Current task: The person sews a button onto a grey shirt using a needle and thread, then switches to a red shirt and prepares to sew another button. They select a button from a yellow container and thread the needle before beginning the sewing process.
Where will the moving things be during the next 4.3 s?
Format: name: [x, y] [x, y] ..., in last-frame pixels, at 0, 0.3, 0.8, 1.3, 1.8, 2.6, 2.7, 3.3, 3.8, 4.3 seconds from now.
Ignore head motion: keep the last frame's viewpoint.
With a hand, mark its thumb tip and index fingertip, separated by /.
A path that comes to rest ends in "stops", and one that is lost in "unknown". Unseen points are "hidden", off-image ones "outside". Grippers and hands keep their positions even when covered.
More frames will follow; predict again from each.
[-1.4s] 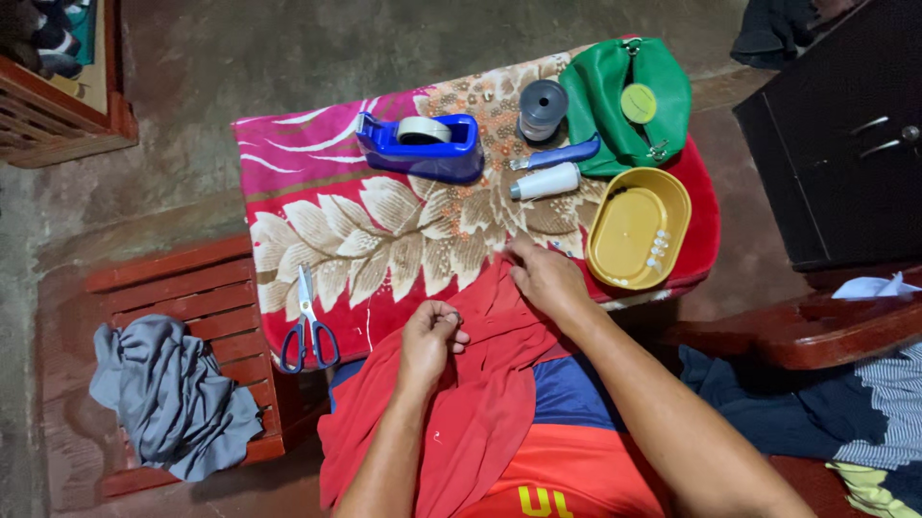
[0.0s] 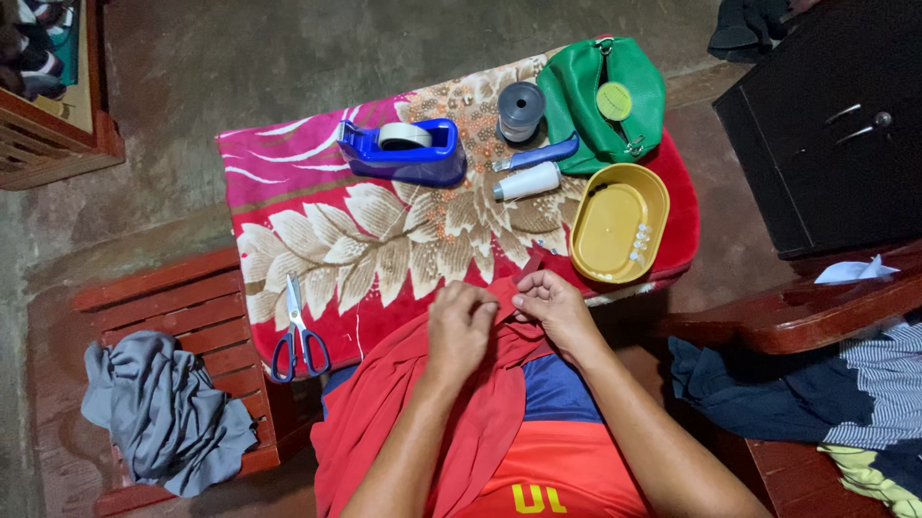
red shirt: [425, 403] [433, 402] [439, 402] [438, 405] [434, 390] [464, 381] [457, 386] [436, 419] [412, 484] [412, 484]
left hand: [489, 305]/[488, 306] [506, 298]/[501, 297] [466, 297]/[470, 290] [460, 302]/[463, 294] [511, 304]/[508, 298] [385, 240]/[386, 230] [334, 250]/[333, 241] [361, 312]/[354, 309] [423, 310]/[421, 306] [186, 353]/[187, 352]
right hand: [519, 298]/[521, 287] [522, 303]/[520, 292] [524, 298]/[527, 291] [523, 297]/[528, 291] [520, 298]/[525, 293] [523, 303]/[525, 299] [524, 303]/[527, 300] [530, 303]/[531, 299] [484, 343]/[477, 313] [625, 297]/[620, 317]

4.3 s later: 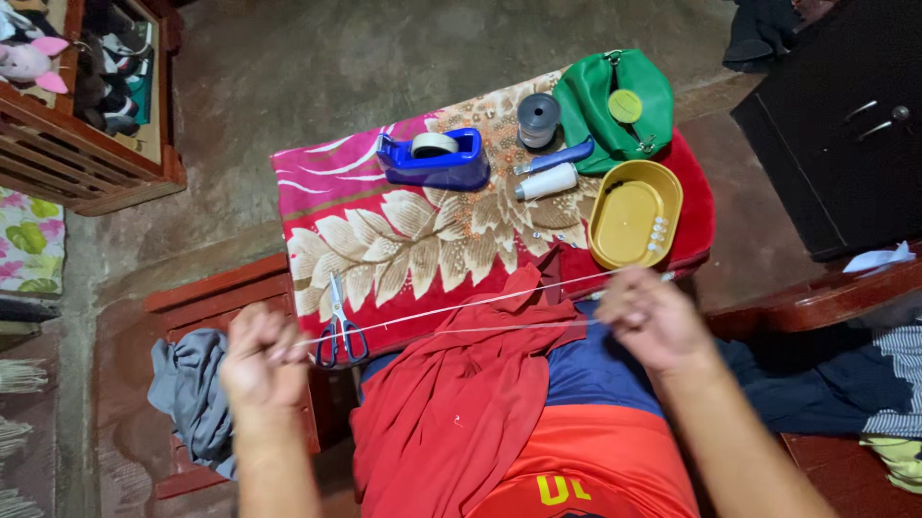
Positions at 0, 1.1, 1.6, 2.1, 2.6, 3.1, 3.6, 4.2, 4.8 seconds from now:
needle with white thread: [464, 308] [488, 326] [489, 324] stops
left hand: [257, 317]/[257, 316] [488, 336]/[487, 335] [488, 345]/[488, 341] [507, 356]/[509, 333] [497, 351]/[508, 330] [505, 353]/[519, 342] [500, 350]/[519, 342] [491, 348]/[502, 334] [485, 347]/[494, 337]
right hand: [641, 270]/[637, 288] [537, 330]/[536, 345] [551, 323]/[539, 326] [538, 348]/[525, 322] [539, 347]/[531, 292] [538, 365]/[528, 292] [514, 354]/[504, 323] [515, 354]/[518, 357] [519, 356]/[522, 358]

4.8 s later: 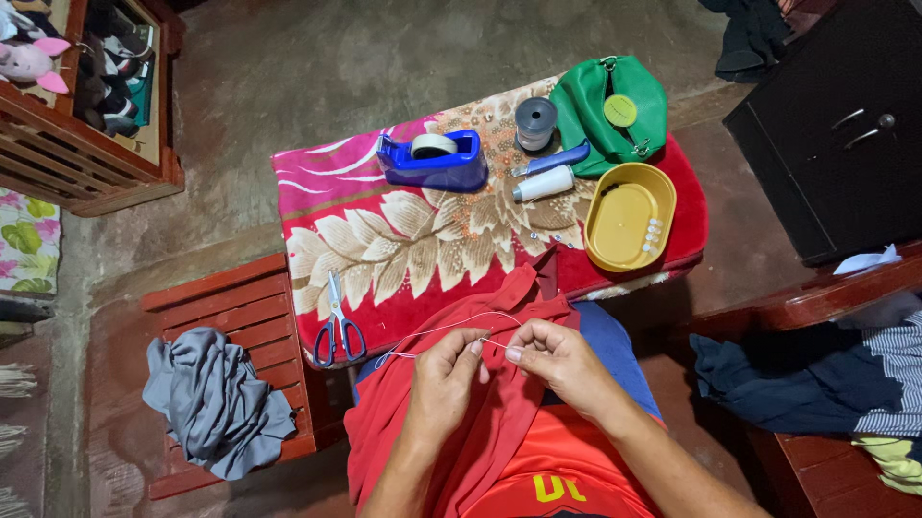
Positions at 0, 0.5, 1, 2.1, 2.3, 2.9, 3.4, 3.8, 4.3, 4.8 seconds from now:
left hand: [478, 345]/[486, 335] [480, 347]/[476, 316] [489, 345]/[498, 327] [485, 347]/[495, 337] [489, 357]/[499, 352] [487, 359]/[491, 357] [478, 349]/[480, 348] [489, 364]/[491, 366] [482, 354]/[481, 349] [480, 353]/[479, 349]
right hand: [511, 354]/[514, 356] [511, 341]/[507, 343] [516, 335]/[513, 338] [512, 344]/[510, 349] [513, 338]/[514, 344] [507, 349]/[508, 354] [498, 363]/[500, 367] [504, 349]/[504, 355] [506, 359]/[496, 347] [507, 356]/[499, 355]

